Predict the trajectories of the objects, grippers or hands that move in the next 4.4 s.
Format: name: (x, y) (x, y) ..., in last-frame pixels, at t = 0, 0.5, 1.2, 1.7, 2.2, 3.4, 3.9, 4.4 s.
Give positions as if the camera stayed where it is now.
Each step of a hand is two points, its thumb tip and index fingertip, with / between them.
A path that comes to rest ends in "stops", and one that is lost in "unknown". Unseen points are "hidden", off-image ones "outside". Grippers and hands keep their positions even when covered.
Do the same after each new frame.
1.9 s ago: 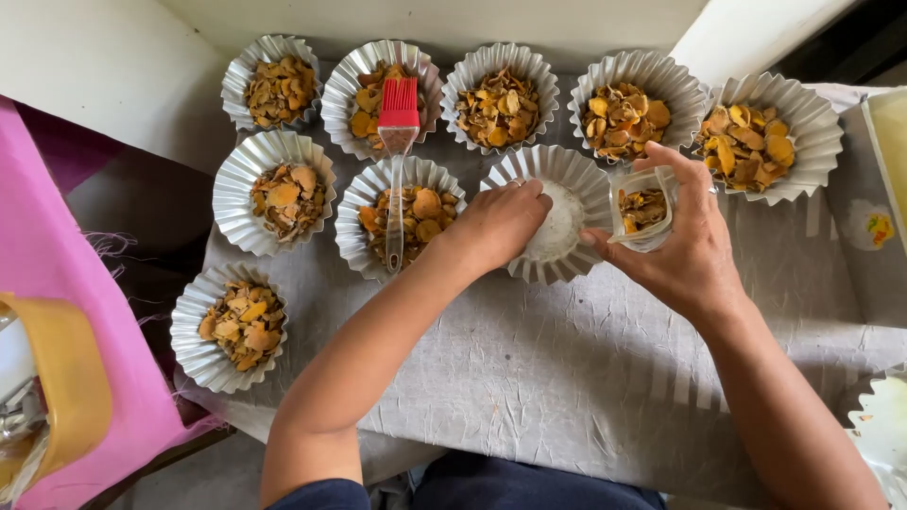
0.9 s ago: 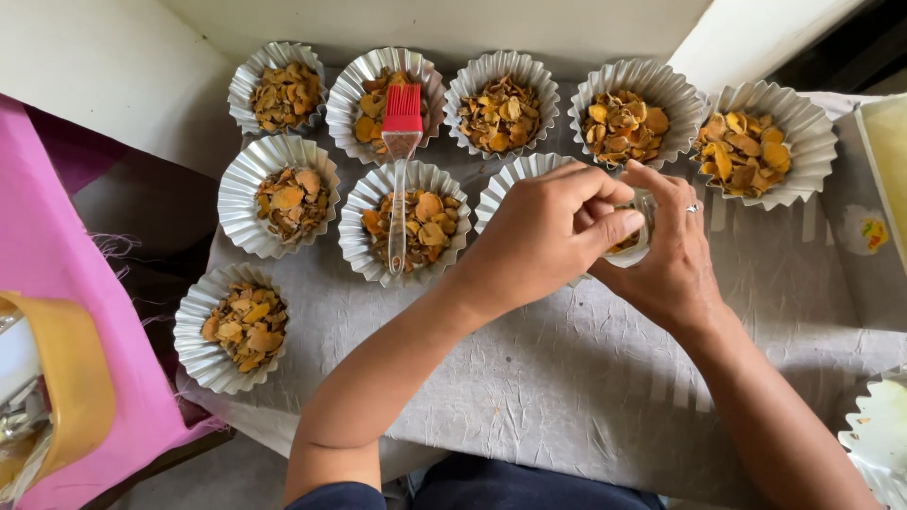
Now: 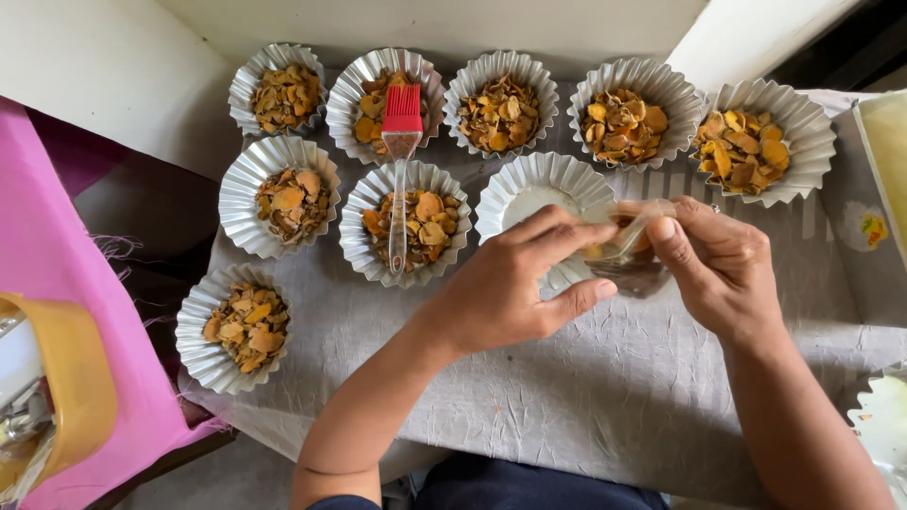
clear plastic pouch of dried slices: (631, 255) (650, 269) (592, 268) (610, 296) (620, 311) hidden hidden hidden
left hand: (606, 293)/(613, 230) (613, 290)/(623, 253) (610, 231)/(606, 227) (618, 240)/(621, 244) (609, 250)/(584, 264) (550, 333)/(535, 342) (528, 289)/(529, 276) (527, 295)/(529, 272)
right hand: (656, 228)/(625, 202) (660, 228)/(632, 209) (628, 215)/(623, 219) (649, 229)/(641, 255) (686, 238)/(655, 238) unknown

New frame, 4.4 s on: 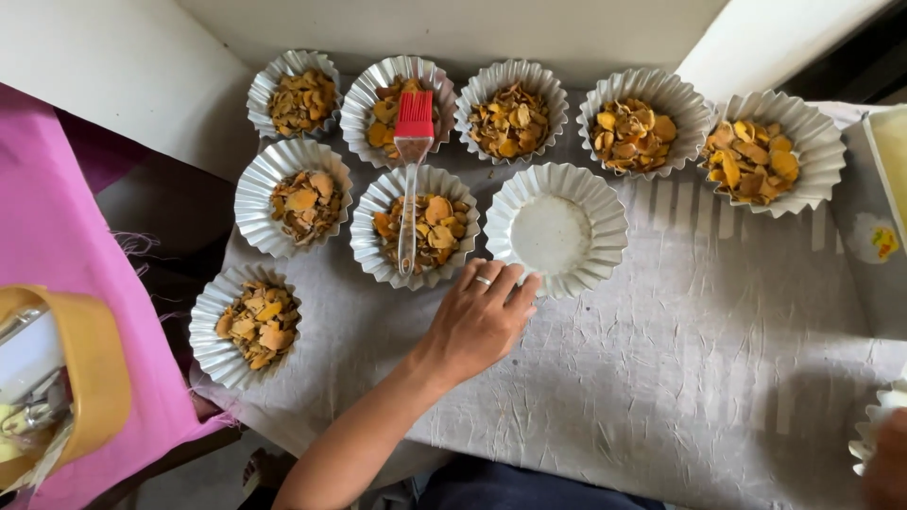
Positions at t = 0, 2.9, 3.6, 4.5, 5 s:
fluted metal tin: (556, 229) (556, 229) (550, 236) (644, 250) (638, 250)
fluted metal tin of dried slices: (415, 227) (415, 227) (419, 233) (506, 231) (503, 235)
left hand: (532, 302)/(535, 279) (428, 230)/(405, 208) (379, 225)/(370, 196) (442, 258)/(443, 252) (414, 186)/(434, 160)
right hand: (858, 395)/(824, 387) (813, 275)/(830, 268) (567, 308)/(569, 288) (649, 344)/(665, 302) (627, 329)/(642, 309)

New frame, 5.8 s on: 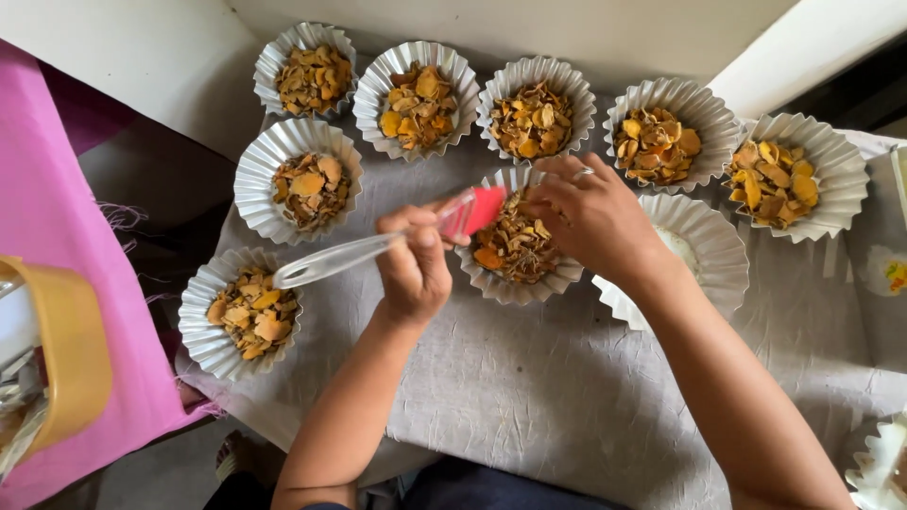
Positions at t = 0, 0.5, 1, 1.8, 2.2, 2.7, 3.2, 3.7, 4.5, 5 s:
red silicone brush with clear handle: (397, 239) (436, 261) (418, 244) (429, 243) (433, 226) (411, 224) (414, 222) (427, 231) stops
round dried orange slice: hidden (570, 221) (650, 233) hidden hidden (631, 277) stops
dried yellow slice: hidden hidden hidden hidden (567, 228) (664, 253) stops
left hand: (434, 232)/(437, 220) (506, 249)/(490, 237) (474, 223)/(467, 215) (482, 223)/(468, 204) (470, 224)/(463, 204) (466, 213)/(457, 196) (470, 204)/(458, 190) (478, 223)/(468, 209) (472, 213)/(462, 198) (482, 208)/(469, 196)
right hand: (527, 206)/(529, 200) (580, 234)/(572, 212) (680, 243)/(661, 224) (543, 246)/(553, 215) (554, 251)/(551, 213) (636, 260)/(659, 209) (525, 223)/(529, 215) (551, 232)/(546, 207) (641, 236)/(632, 208) (539, 227)/(547, 227)

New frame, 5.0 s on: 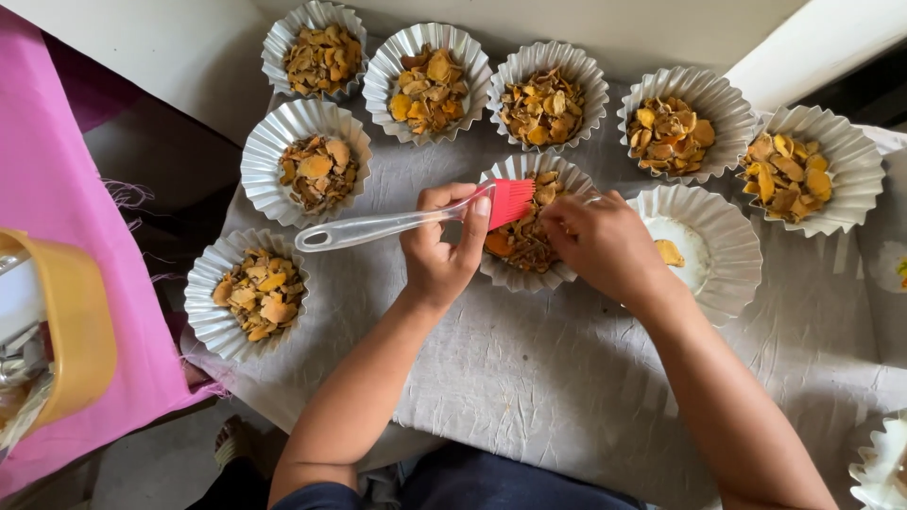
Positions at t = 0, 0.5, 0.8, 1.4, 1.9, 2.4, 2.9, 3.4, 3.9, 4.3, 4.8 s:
red silicone brush with clear handle: (425, 217) (441, 219) (421, 216) (408, 217) (448, 257) (418, 227) (418, 231) (424, 236) (421, 231) (428, 232) (425, 222)
dried bright orange slice: hidden hidden hidden hidden (594, 210) (672, 253) stops
left hand: (485, 199)/(472, 187) (502, 215)/(495, 205) (477, 205)/(466, 189) (467, 198)/(455, 182) (506, 239)/(495, 221) (466, 213)/(459, 191) (468, 216)/(460, 193) (482, 215)/(481, 197) (476, 209)/(468, 188) (485, 209)/(478, 188) (484, 215)/(482, 202)
right hand: (541, 221)/(549, 221) (654, 204)/(649, 192) (623, 234)/(620, 213) (507, 246)/(507, 236) (585, 216)/(580, 203) (639, 226)/(629, 202) (541, 221)/(539, 207) (630, 226)/(627, 215) (537, 208)/(544, 205) (553, 218)/(556, 207) (660, 239)/(657, 230)

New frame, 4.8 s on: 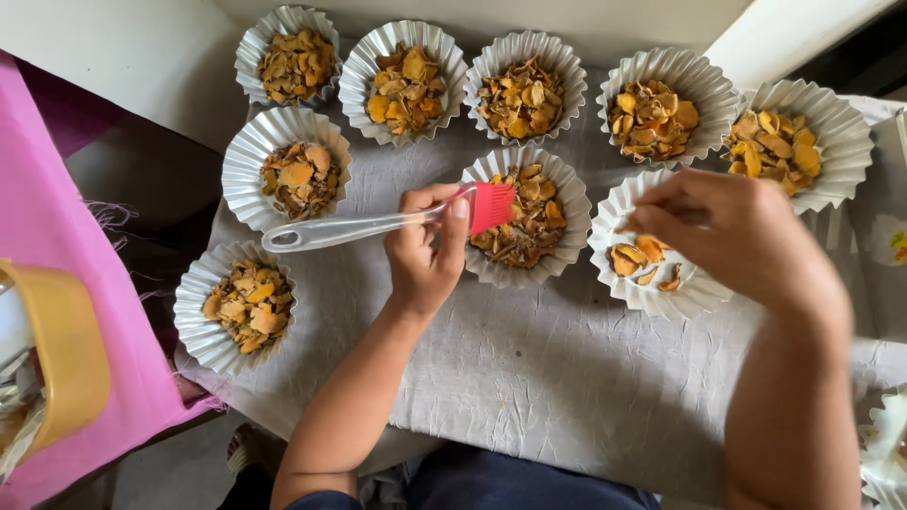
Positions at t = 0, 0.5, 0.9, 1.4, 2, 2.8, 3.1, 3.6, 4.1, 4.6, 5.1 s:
red silicone brush with clear handle: (401, 221) (422, 224) (408, 227) (420, 236) (408, 229) (431, 259) (413, 248) (417, 246) (422, 246) (416, 235) (411, 234)
left hand: (460, 210)/(459, 196) (478, 206)/(477, 190) (465, 204)/(463, 188) (475, 217)/(470, 197) (461, 203)/(450, 180) (489, 239)/(481, 217) (468, 225)/(456, 200) (472, 219)/(463, 200) (483, 235)/(477, 215) (473, 219)/(465, 197) (467, 208)/(456, 187)
right hand: (640, 223)/(637, 214) (548, 190)/(550, 191) (527, 195)/(533, 190) (601, 229)/(607, 222) (509, 227)/(505, 211) (553, 211)/(548, 196) (661, 248)/(657, 231) (513, 214)/(529, 212) (552, 216)/(548, 215) (672, 233)/(661, 225) (531, 224)/(544, 221)

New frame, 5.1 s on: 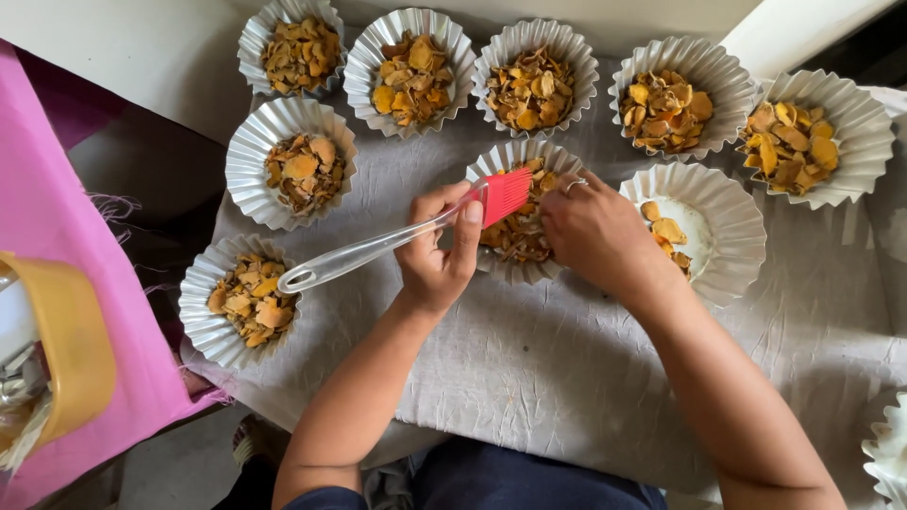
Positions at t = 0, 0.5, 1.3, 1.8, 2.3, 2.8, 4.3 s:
red silicone brush with clear handle: (417, 229) (427, 232) (406, 224) (410, 233) (453, 260) (407, 236) (432, 196)
left hand: (474, 204)/(463, 182) (479, 217)/(473, 201) (463, 203)/(455, 181) (470, 211)/(460, 187) (513, 239)/(505, 219) (462, 219)/(450, 196) (479, 194)/(476, 178)
right hand: (537, 219)/(551, 216) (564, 202)/(559, 202) (546, 226)/(551, 219) (555, 209)/(550, 207) (577, 215)/(570, 210) (629, 204)/(625, 207) (747, 199)/(760, 197)

